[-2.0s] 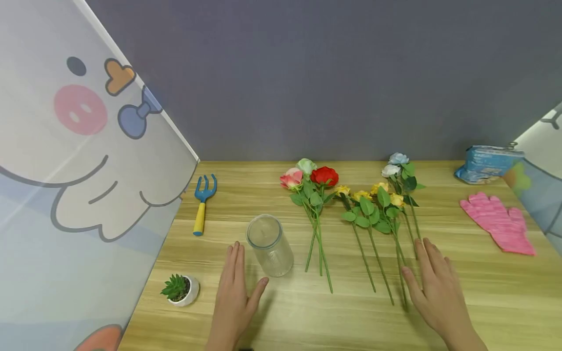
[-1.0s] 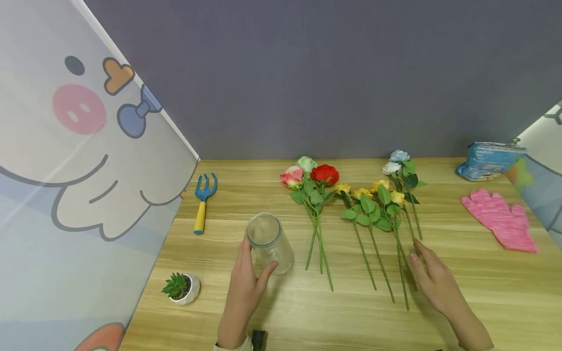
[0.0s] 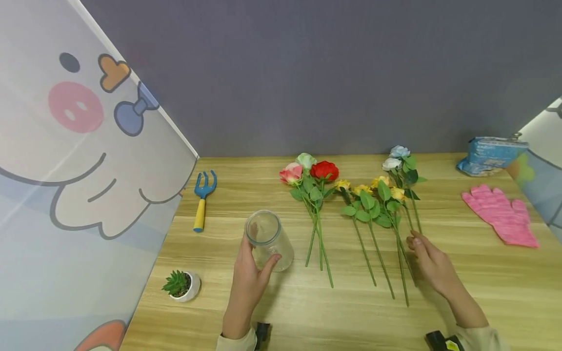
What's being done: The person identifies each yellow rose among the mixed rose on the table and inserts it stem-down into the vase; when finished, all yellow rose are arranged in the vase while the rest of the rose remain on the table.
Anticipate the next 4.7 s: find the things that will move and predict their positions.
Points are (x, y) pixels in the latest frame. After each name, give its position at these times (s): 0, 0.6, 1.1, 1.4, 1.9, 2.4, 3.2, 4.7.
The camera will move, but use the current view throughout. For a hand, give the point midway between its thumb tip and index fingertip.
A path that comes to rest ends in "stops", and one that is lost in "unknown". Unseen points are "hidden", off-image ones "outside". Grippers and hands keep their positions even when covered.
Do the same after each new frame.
yellow rose: (399, 240) (399, 240) (399, 240) (399, 240) (399, 240) (398, 239) (401, 238) (409, 236)
right hand: (421, 239) (419, 233) (412, 233) (409, 234) (404, 235) (403, 235) (407, 233) (414, 233)

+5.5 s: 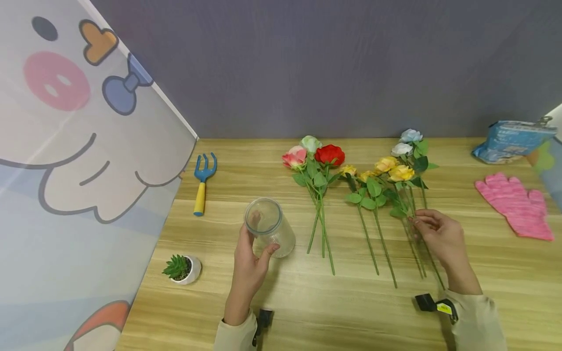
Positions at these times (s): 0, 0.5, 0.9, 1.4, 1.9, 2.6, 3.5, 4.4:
yellow rose: (416, 223) (416, 227) (416, 225) (412, 223) (412, 220) (412, 219) (414, 218) (420, 212)
right hand: (421, 220) (420, 221) (419, 222) (416, 219) (417, 216) (418, 213) (420, 213) (428, 209)

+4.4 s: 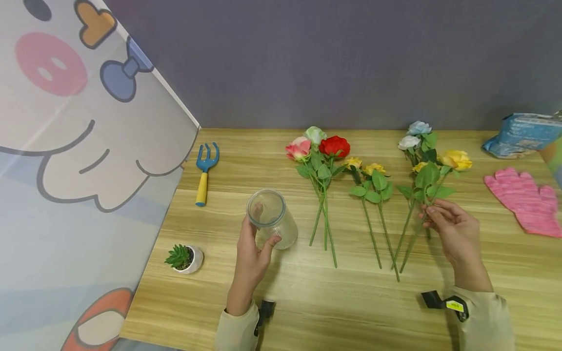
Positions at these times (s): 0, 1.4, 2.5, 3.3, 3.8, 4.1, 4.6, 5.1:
yellow rose: (427, 208) (438, 206) (445, 205) (447, 202) (447, 200) (447, 200) (445, 200) (442, 200)
right hand: (435, 206) (448, 204) (458, 202) (454, 203) (449, 203) (449, 203) (447, 202) (444, 202)

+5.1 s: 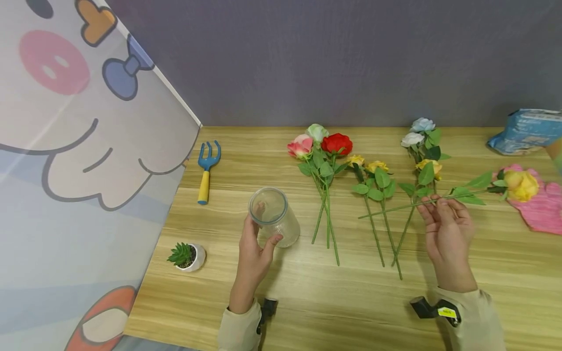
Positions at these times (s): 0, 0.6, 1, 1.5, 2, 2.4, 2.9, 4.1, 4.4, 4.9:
yellow rose: (446, 198) (443, 194) (444, 193) (443, 190) (442, 182) (440, 174) (434, 171) (405, 162) (399, 158) (390, 156)
right hand: (448, 200) (445, 196) (447, 194) (444, 189) (442, 182) (439, 176) (433, 172) (404, 161) (398, 157) (386, 155)

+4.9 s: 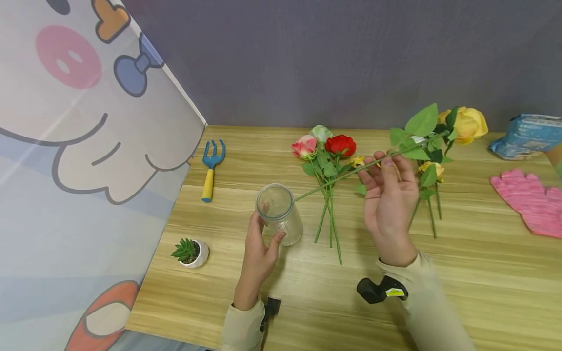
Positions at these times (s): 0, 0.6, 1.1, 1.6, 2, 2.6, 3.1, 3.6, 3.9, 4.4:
yellow rose: (395, 154) (387, 149) (373, 143) (351, 134) (341, 132) (317, 134) (295, 141) (288, 146) (286, 150) (283, 163)
right hand: (392, 153) (377, 150) (361, 146) (338, 139) (326, 139) (298, 150) (285, 161) (282, 166) (281, 169) (279, 177)

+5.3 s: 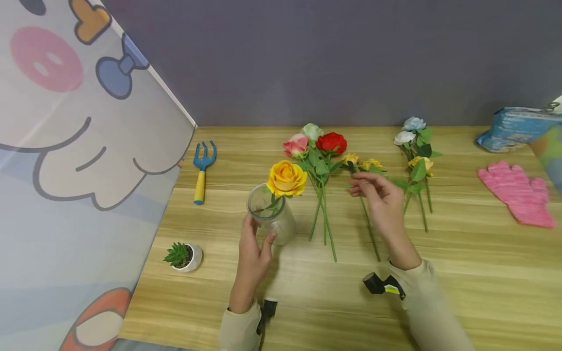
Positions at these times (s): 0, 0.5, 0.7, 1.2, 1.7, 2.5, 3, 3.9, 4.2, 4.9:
yellow rose: (407, 205) (407, 205) (407, 205) (407, 205) (407, 205) (407, 205) (407, 204) (409, 202) (409, 201) (416, 192)
right hand: (361, 179) (453, 173) (454, 180) (430, 192) (423, 200) (416, 203) (414, 202) (414, 198) (417, 196) (427, 188)

